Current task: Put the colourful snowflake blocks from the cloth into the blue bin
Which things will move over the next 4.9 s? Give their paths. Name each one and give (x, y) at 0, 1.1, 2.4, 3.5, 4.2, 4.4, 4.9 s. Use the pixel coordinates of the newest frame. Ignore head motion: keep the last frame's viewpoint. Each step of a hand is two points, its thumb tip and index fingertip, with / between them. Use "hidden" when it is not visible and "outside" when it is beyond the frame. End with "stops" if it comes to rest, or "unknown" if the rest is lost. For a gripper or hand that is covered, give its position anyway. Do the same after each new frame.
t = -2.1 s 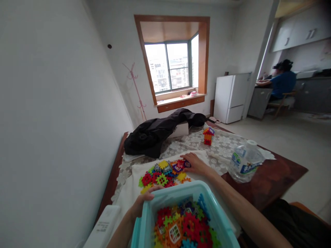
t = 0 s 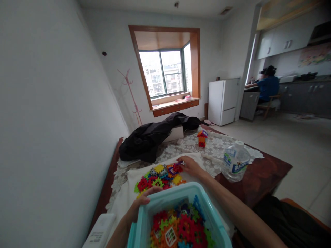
bunch of purple and orange window blocks: (180, 163) (175, 169) (180, 167) (176, 170) (178, 170) (178, 166) (182, 236)
right hand: (180, 166)/(177, 163) (180, 175)/(176, 172) (182, 171)/(181, 167) (176, 177)/(175, 171) (177, 176)/(177, 171) (175, 171)/(176, 164) (172, 170)/(169, 172)

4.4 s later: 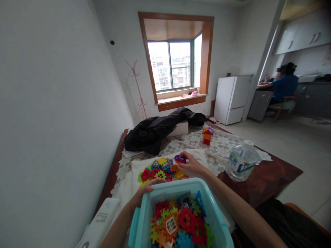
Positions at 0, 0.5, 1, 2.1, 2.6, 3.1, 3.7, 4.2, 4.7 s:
bunch of purple and orange window blocks: (181, 160) (183, 227) stops
solid orange snowflake block: hidden (173, 164) (174, 168) (174, 211) stops
blue and yellow snowflake blocks: hidden hidden hidden (175, 170) (179, 173) (181, 169) (184, 167) (187, 207) (187, 207)
green window block: hidden hidden hidden hidden (153, 176) (153, 176) (153, 176) (152, 173) (161, 228)
left hand: (152, 190)/(166, 179) (153, 191)/(165, 184) (153, 190)/(166, 181) (153, 180)/(163, 180) (158, 182)/(159, 175) (155, 181)/(153, 170) (156, 180)/(154, 172) (156, 177)/(153, 171) (139, 174)/(152, 171)
right hand: (178, 164)/(180, 158) (176, 163)/(172, 165) (175, 174)/(171, 172) (176, 177)/(174, 171) (178, 180)/(176, 172) (184, 174)/(179, 172) (188, 173)/(180, 169) (172, 177)/(170, 170) (173, 175)/(173, 174)

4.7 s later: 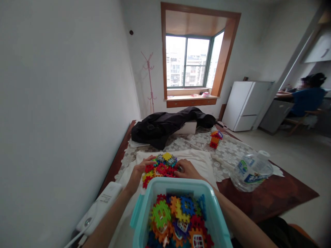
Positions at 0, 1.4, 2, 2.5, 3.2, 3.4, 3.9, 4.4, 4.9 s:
red snowflake block: (149, 167) (161, 200) (161, 200) (161, 200) (161, 200) (161, 200) hidden hidden hidden
grey window block: (179, 168) (176, 164) (158, 207) stops
teal snowflake block: hidden hidden (179, 161) (183, 175) (190, 243) stops
solid grey snowflake block: hidden (177, 171) (177, 171) (177, 171) (180, 163) (184, 177) (205, 241) stops
orange frame block: hidden (157, 174) (157, 174) (157, 174) (156, 171) (153, 168) (151, 186) hidden hidden
yellow snowflake block: (167, 156) (167, 156) (167, 156) (167, 156) (167, 156) (167, 156) (167, 156) (175, 165) (174, 165)
left hand: (145, 165)/(156, 164) (155, 170)/(153, 162) (152, 167)/(151, 166) (154, 170)/(153, 168) (154, 171)/(153, 169) (152, 168)/(151, 166) (142, 163)/(150, 168) (154, 172)/(153, 164) (155, 170)/(151, 163)
right hand: (176, 173)/(176, 171) (179, 162)/(180, 161) (183, 159)/(182, 159) (199, 161)/(184, 160) (179, 166)/(179, 161) (194, 166)/(180, 163) (177, 169)/(173, 159) (178, 169)/(176, 163) (182, 163)/(180, 159)

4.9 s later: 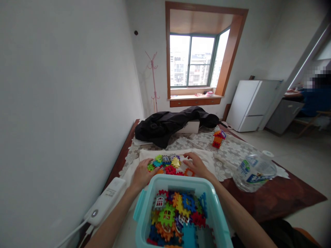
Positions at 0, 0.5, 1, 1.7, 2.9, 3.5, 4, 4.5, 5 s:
yellow snowflake block: (176, 163) (180, 160) (189, 183) (186, 230) stops
teal snowflake block: hidden (159, 166) (159, 166) (158, 162) (165, 194) stops
grey window block: hidden (173, 159) (173, 159) (178, 160) (183, 162) (184, 163) (187, 160) (173, 196) (173, 196)
left hand: (157, 167)/(154, 161) (156, 166)/(155, 165) (159, 169)/(155, 161) (154, 164)/(154, 164) (159, 176)/(160, 163) (171, 161)/(168, 154) (165, 163)/(165, 158) (166, 164)/(165, 161) (164, 160)/(162, 161)
right hand: (184, 161)/(182, 158) (181, 163)/(181, 159) (200, 167)/(182, 167) (181, 166)/(178, 158) (182, 167)/(179, 158) (182, 168)/(179, 158) (190, 153)/(190, 154) (184, 158)/(182, 159) (185, 164)/(184, 162)

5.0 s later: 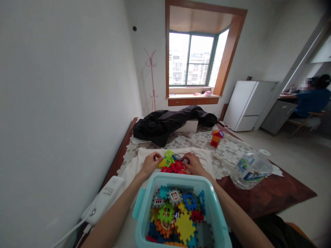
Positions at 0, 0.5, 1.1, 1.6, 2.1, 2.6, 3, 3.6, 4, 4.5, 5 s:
yellow snowflake block: (162, 163) (164, 165) (194, 197) stops
purple window block: (179, 158) (187, 158) (186, 193) stops
green window block: (168, 162) (166, 162) (162, 161) (163, 162) (165, 203) stops
grey window block: hidden (178, 158) (182, 158) (185, 159) (184, 180) (196, 208) stops
green window block: hidden hidden hidden hidden (165, 163) (161, 161) (154, 155) (166, 227) stops
blue window block: hidden hidden (176, 158) (176, 158) (176, 158) (178, 160) (183, 156) (185, 151) (172, 204) stops
red snowflake block: hidden hidden hidden hidden hidden (182, 162) (186, 155) (189, 152) (186, 162) (189, 185) (201, 232)
green round-window block: hidden hidden hidden hidden hidden hidden (170, 158) (170, 158) (170, 158) (168, 161) (160, 152)
left hand: (163, 159)/(161, 159) (165, 155)/(162, 158) (165, 163)/(164, 160) (162, 155)/(161, 155) (165, 157)/(165, 156) (163, 161)/(162, 159) (160, 153)/(158, 152) (163, 155)/(167, 157) (168, 165)/(170, 160) (164, 164)/(166, 161) (158, 151)/(159, 150)
right hand: (183, 163)/(182, 160) (184, 160)/(185, 156) (179, 161)/(179, 156) (183, 160)/(182, 157) (192, 158)/(181, 162) (179, 165)/(178, 160) (186, 153)/(185, 156) (189, 149)/(188, 154) (187, 159)/(185, 164) (192, 157)/(183, 162) (183, 162)/(180, 156)

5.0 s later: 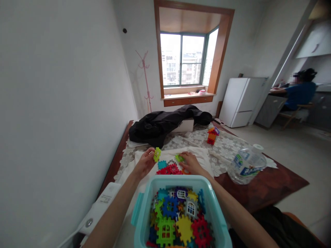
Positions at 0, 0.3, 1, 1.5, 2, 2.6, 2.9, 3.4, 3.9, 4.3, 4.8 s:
green round-window block: (157, 154) (165, 231) stops
green window block: (179, 158) (178, 156) (178, 232) stops
teal snowflake block: (162, 165) (162, 165) (160, 159) (183, 217) stops
red snowflake block: (173, 168) (173, 168) (175, 167) (176, 168) (179, 180) (178, 200) stops
red snowflake block: hidden hidden (164, 172) (164, 172) (164, 169) (163, 168) (165, 169) (166, 162) (165, 160) stops
red snowflake block: hidden hidden hidden hidden hidden hidden (180, 173) (181, 166) (182, 165) (182, 167) (184, 168)
left hand: (155, 154)/(156, 153) (161, 157)/(161, 156) (160, 156)/(158, 157) (163, 157)/(165, 162) (169, 170)/(168, 167) (168, 169)/(168, 165) (171, 178)/(172, 164) (170, 177)/(172, 162) (169, 175)/(172, 163) (168, 177)/(173, 164) (169, 173)/(173, 164)
right hand: (181, 163)/(178, 157) (181, 156)/(181, 159) (176, 166)/(176, 164) (175, 168)/(176, 165) (180, 158)/(180, 165) (176, 171)/(173, 162) (177, 177)/(169, 165) (177, 173)/(174, 160) (177, 173)/(173, 161) (179, 177)/(172, 164) (182, 176)/(176, 162)

